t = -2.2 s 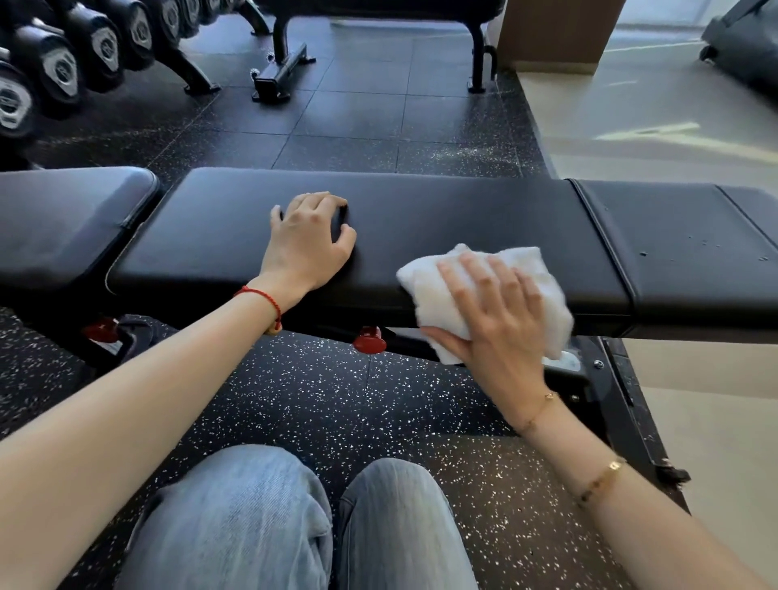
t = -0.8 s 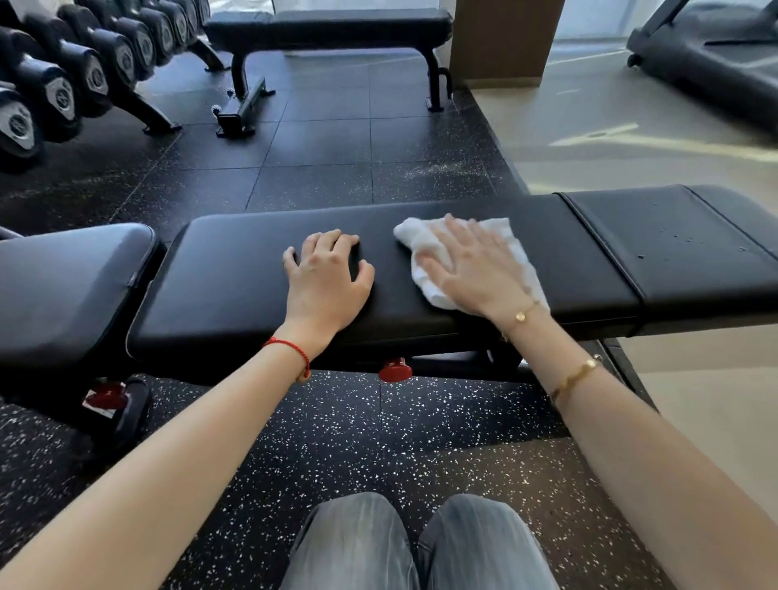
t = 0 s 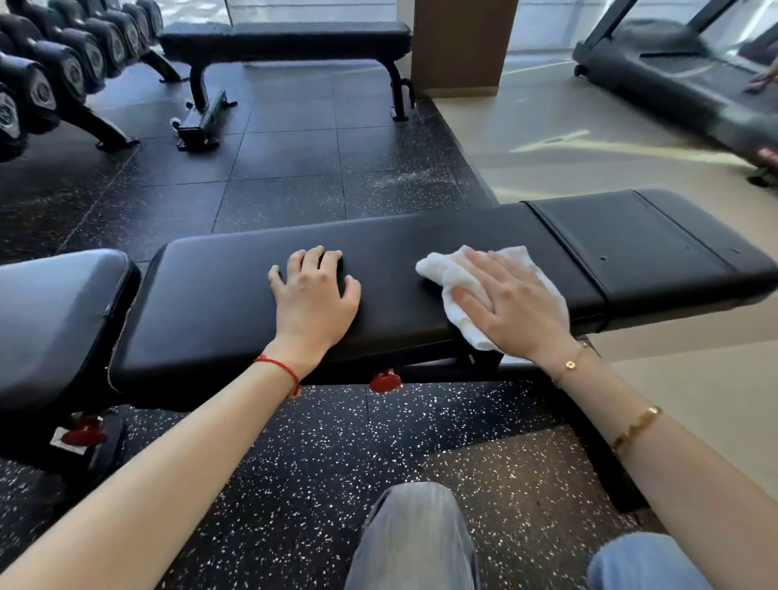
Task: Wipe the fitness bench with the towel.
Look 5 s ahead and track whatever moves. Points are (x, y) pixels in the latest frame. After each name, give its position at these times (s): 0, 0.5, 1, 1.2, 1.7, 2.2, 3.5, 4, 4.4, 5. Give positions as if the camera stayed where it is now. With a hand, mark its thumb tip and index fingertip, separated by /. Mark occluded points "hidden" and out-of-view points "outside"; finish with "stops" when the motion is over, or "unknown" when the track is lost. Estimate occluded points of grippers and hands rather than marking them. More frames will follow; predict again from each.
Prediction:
white towel: (486, 293) (612, 275) (620, 268) (603, 234) (657, 284) (660, 291) (616, 300) (572, 243) (611, 221) (683, 232)
left hand: (347, 277)/(335, 255) (460, 258)/(446, 235) (510, 256)/(494, 233) (511, 257)/(496, 234) (510, 256)/(494, 232) (507, 257)/(491, 234) (506, 258)/(489, 235) (509, 256)/(494, 234) (512, 256)/(497, 235) (581, 264)/(564, 238)
right hand: (459, 291)/(462, 259) (593, 269)/(587, 241) (602, 273)/(575, 240) (588, 232)/(573, 207) (641, 309)/(611, 260) (634, 326)/(624, 273) (601, 333)/(592, 276) (552, 244)/(538, 217) (593, 212)/(582, 195) (672, 225)/(652, 205)

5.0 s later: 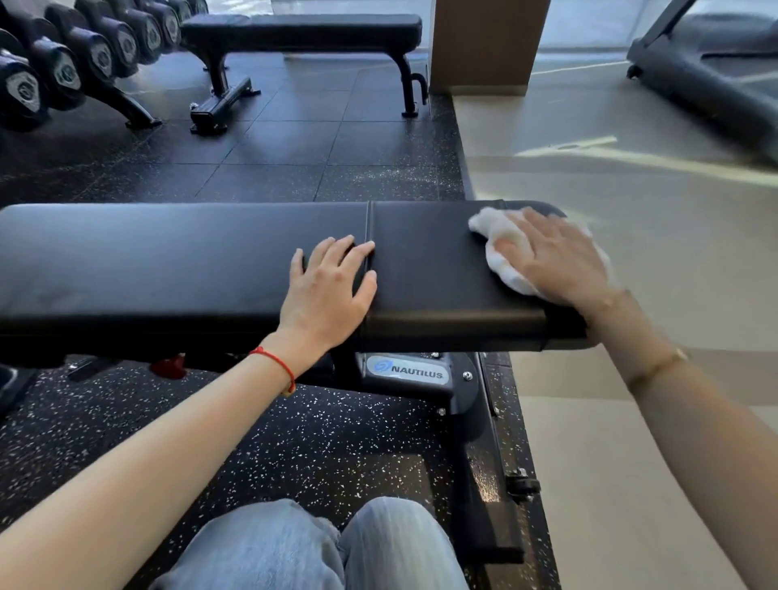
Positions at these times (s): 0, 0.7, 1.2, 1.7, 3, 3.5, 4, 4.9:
white towel: (529, 251) (454, 313) (445, 312) (463, 312) (550, 290) (582, 290) (561, 268) (558, 289)
left hand: (369, 272)/(368, 240) (367, 272)/(367, 241) (366, 272)/(368, 242) (365, 273)/(367, 242) (464, 270)/(457, 241) (468, 271)/(461, 244) (471, 272)/(462, 246) (462, 273)/(453, 242)
right hand: (504, 239)/(507, 215) (421, 351)/(420, 293) (408, 351)/(409, 290) (423, 344)/(430, 283) (545, 275)/(558, 250) (594, 264)/(595, 246) (566, 255)/(581, 228) (535, 282)/(516, 252)

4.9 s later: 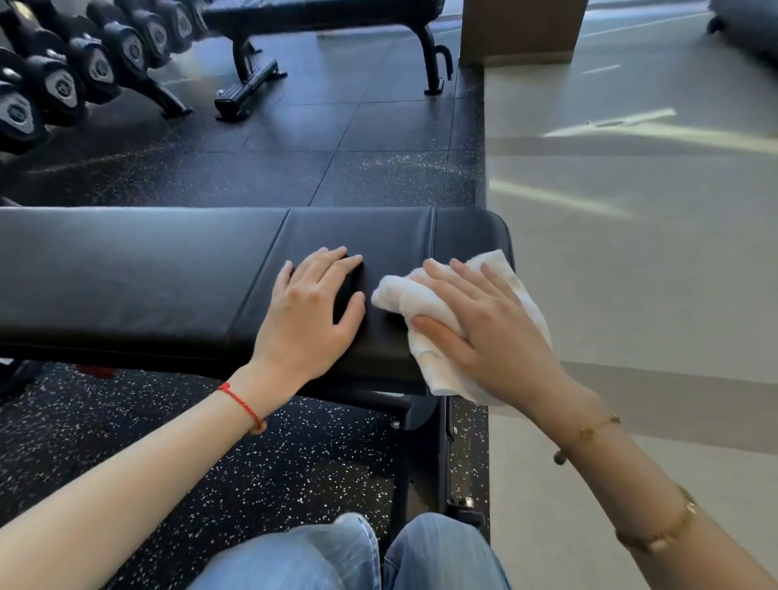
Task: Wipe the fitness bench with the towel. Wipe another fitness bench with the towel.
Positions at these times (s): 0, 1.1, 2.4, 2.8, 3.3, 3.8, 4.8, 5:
white towel: (452, 324) hidden outside outside outside (204, 119) (300, 210) (342, 225)

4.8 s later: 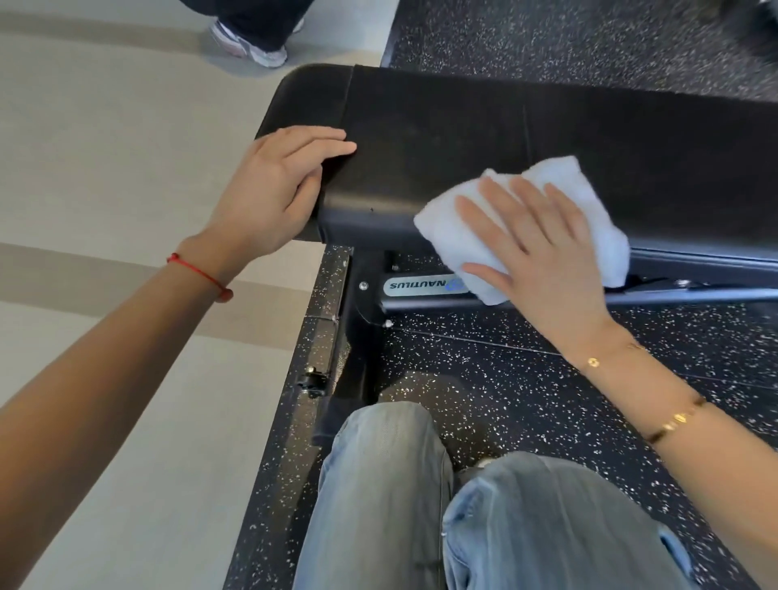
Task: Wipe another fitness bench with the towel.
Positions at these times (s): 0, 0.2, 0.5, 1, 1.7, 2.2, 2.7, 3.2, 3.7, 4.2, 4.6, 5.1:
white towel: (517, 229) (448, 221) (547, 239) (656, 252) (722, 257) (724, 258) (736, 259) (733, 257) (737, 259) (757, 261) outside outside
left hand: (311, 168)/(348, 150) (317, 157)/(348, 145) (371, 168)/(382, 151) (491, 188)/(504, 176) (608, 180)/(608, 157) (607, 183)/(610, 157) (604, 184)/(610, 159) (600, 184)/(608, 158) (599, 185)/(606, 159) (599, 184)/(606, 158) (733, 204)/(731, 183) outside
right hand: (468, 245)/(472, 190) (398, 239)/(395, 181) (495, 252)/(507, 196) (602, 268)/(636, 199) (665, 280)/(681, 212) (664, 279)/(691, 211) (675, 281)/(706, 214) (671, 278)/(703, 211) (675, 282)/(707, 217) (692, 276)/(725, 211) (739, 282)/outside outside

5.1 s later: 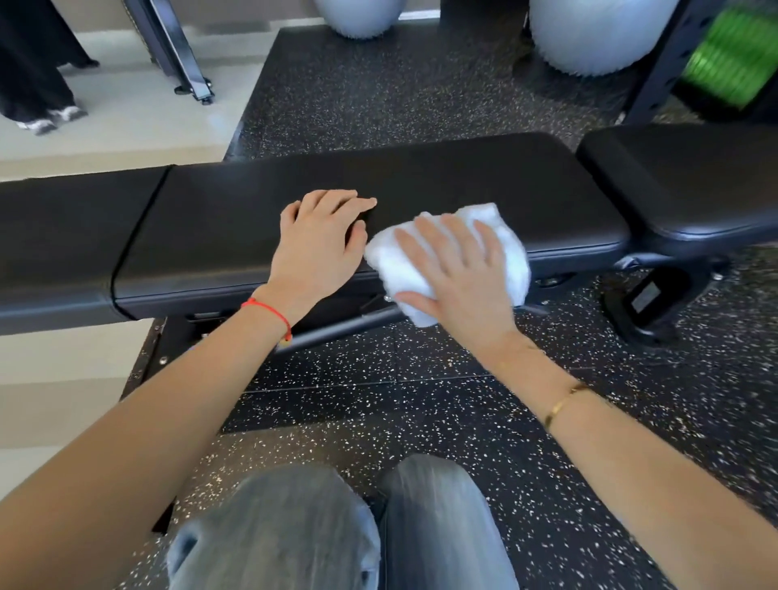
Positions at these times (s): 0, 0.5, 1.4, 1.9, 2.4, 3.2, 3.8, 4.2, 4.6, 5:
white towel: (445, 260) (488, 258) (543, 248) (552, 250) (688, 243) (694, 234) (721, 231) (719, 230) outside outside
left hand: (355, 222)/(368, 201) (355, 222)/(368, 201) (487, 197)/(493, 181) (495, 195)/(496, 184) (566, 207)/(552, 182) (611, 200)/(592, 176) (613, 207)/(595, 187) (613, 208)/(597, 191) (611, 214)/(595, 194) (616, 210)/(606, 191)
right hand: (401, 284)/(411, 223) (441, 276)/(458, 219) (509, 277)/(508, 220) (524, 280)/(510, 222) (670, 272)/(668, 218) (667, 263)/(665, 210) (695, 261)/(697, 203) (688, 263)/(683, 205) outside outside

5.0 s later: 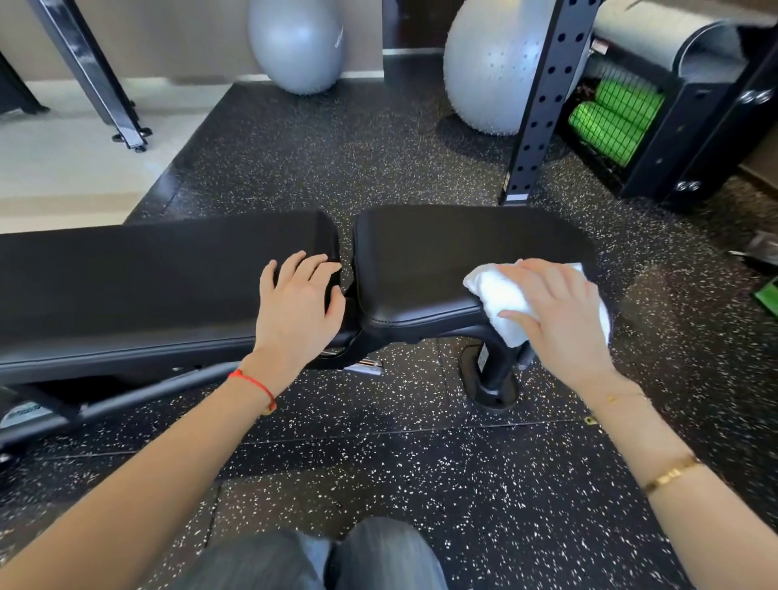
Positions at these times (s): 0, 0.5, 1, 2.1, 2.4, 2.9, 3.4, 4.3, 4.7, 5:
white towel: (525, 302) (470, 260) hidden hidden hidden hidden hidden hidden hidden hidden
left hand: (332, 290)/(334, 269) (327, 234)/(339, 219) outside unknown
right hand: (505, 307)/(506, 271) (457, 248)/(469, 212) unknown

